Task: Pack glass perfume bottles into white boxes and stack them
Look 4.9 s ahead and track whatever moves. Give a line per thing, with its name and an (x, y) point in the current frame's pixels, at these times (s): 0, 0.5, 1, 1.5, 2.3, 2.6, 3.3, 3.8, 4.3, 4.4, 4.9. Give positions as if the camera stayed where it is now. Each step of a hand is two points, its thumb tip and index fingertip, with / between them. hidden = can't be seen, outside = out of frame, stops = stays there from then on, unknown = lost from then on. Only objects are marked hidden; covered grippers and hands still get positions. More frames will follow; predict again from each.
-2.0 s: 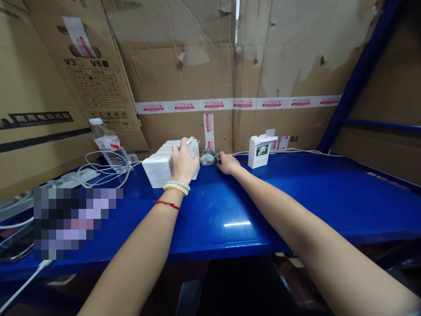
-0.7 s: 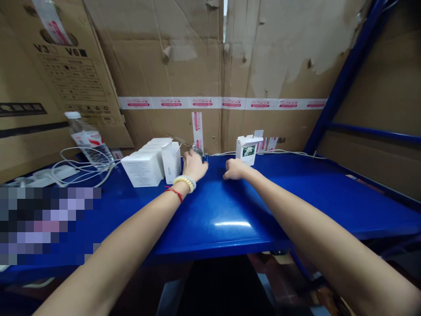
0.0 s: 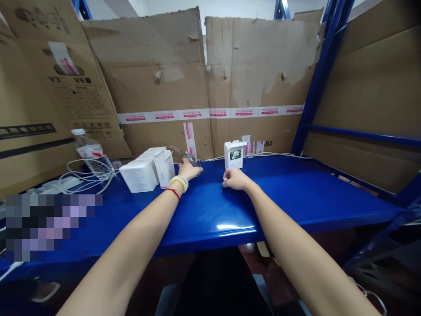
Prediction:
round glass perfume bottle: (191, 162) (205, 177) (206, 179) (208, 179) (218, 183) stops
small spray nozzle: (224, 182) (225, 186) (225, 186) (224, 185) (219, 172) stops
left hand: (203, 170)/(190, 161) (210, 182)/(206, 167) (208, 181)/(207, 171) (208, 182)/(208, 172) (217, 186)/(219, 176) (217, 186)/(218, 177) (217, 186)/(219, 177) (218, 185)/(217, 170) (215, 179)/(219, 167) stops
right hand: (225, 186)/(225, 181) (233, 175)/(235, 172) (226, 181)/(224, 176) (222, 185)/(224, 186) (217, 172)/(217, 168) (217, 171)/(214, 169) (217, 172)/(217, 169) (217, 170)/(216, 170) (221, 173)/(218, 169) stops

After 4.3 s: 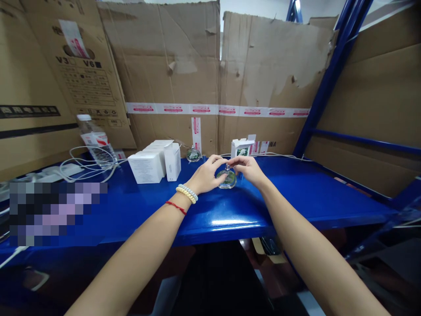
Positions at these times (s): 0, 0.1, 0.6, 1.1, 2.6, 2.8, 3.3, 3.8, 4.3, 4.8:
left hand: (225, 174)/(229, 162) (224, 173)/(229, 164) (224, 175)/(229, 166) (224, 176)/(229, 166) (221, 178)/(222, 173) (220, 178)/(222, 173) (220, 179)/(222, 174) (219, 179)/(222, 174) (221, 178)/(222, 170) (226, 180)/(229, 160)
right hand: (231, 168)/(228, 164) (233, 168)/(229, 164) (230, 168)/(229, 164) (228, 168)/(229, 164) (230, 168)/(226, 165) (233, 170)/(226, 165) (232, 173)/(226, 165) (231, 172)/(223, 166) (248, 165)/(246, 163) (242, 172)/(241, 170)

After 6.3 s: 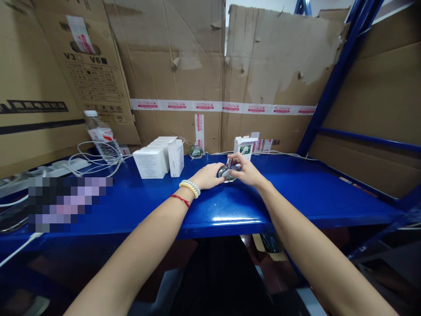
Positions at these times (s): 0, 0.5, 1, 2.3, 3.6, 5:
round glass perfume bottle: (228, 174) (229, 173) (252, 168) (254, 168) (251, 170) (250, 169)
silver perfume cap: (230, 162) (232, 161) (254, 157) stops
white perfume box: (176, 158) (176, 158) (176, 154) (215, 153) (217, 156) (216, 161)
left hand: (226, 178)/(226, 172) (220, 171)/(222, 160) (188, 153)/(173, 138) (210, 162)/(216, 144) (213, 162)/(218, 147) (215, 155)/(216, 153)
right hand: (231, 172)/(227, 159) (231, 173)/(230, 153) (253, 167)/(255, 157) (248, 162)/(259, 151) (252, 162)/(251, 161) (254, 150)/(248, 157)

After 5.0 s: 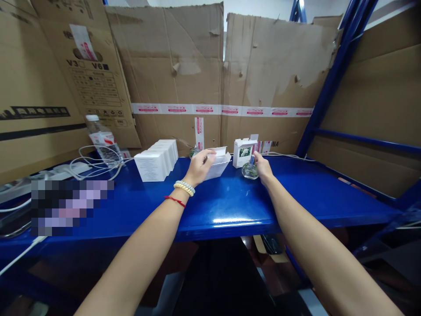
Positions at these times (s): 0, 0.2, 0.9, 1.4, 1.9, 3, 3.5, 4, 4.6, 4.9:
white perfume box: (216, 164) (215, 164) (219, 166) (219, 167) (220, 168) (208, 156) (209, 159) (211, 160) (213, 162) (209, 161)
left hand: (215, 157)/(216, 156) (214, 159)/(214, 158) (214, 170)/(219, 168) (216, 173)/(223, 164) (219, 177)/(225, 162) (218, 161)/(206, 150) (214, 157)/(209, 155) (213, 151)/(209, 138) (218, 161)/(206, 145) (209, 159)/(196, 138)
right hand: (253, 152)/(248, 159) (247, 159)/(246, 161) (247, 158)/(246, 161) (247, 156)/(246, 161) (250, 158)/(245, 160) unknown

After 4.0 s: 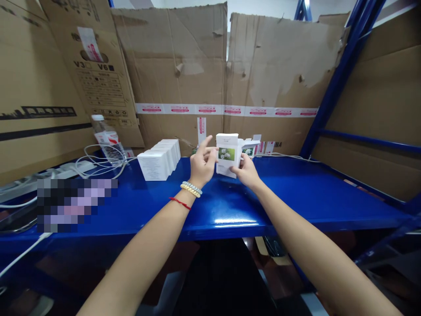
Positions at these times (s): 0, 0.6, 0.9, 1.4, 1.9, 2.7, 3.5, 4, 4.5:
round glass perfume bottle: hidden hidden (247, 173) (245, 173) (245, 173) (245, 172) (243, 174) (246, 160) (239, 164)
silver perfume cap: hidden hidden (250, 162) (246, 162) (245, 162) (246, 161) (246, 162) (257, 148) (249, 151)
white perfume box: (213, 160) (215, 161) (211, 160) (214, 164) (213, 164) (214, 165) (213, 164) (217, 172) (222, 186)
left hand: (215, 151)/(212, 138) (220, 161)/(208, 144) (212, 158)/(198, 137) (213, 158)/(211, 155) (208, 156)/(209, 152) (211, 160)/(211, 156) (215, 160)/(207, 152) (222, 163)/(213, 153) (235, 174)/(229, 165)

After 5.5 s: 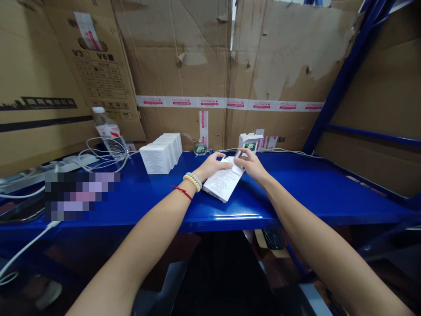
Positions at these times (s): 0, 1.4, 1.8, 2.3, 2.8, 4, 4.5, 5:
round glass perfume bottle: (238, 163) hidden (230, 160) (229, 162) hidden hidden hidden hidden
silver perfume cap: (239, 154) hidden (233, 152) (230, 155) hidden hidden hidden hidden
white perfume box: (223, 180) (231, 172) (228, 174) (227, 174) (227, 173) stops
left hand: (235, 166)/(226, 156) (238, 161)/(230, 148) (232, 165)/(226, 155) (232, 166)/(225, 156) (232, 166)/(223, 155) (159, 150)/(158, 148) (23, 207)/(37, 198) (4, 205)/(18, 199)

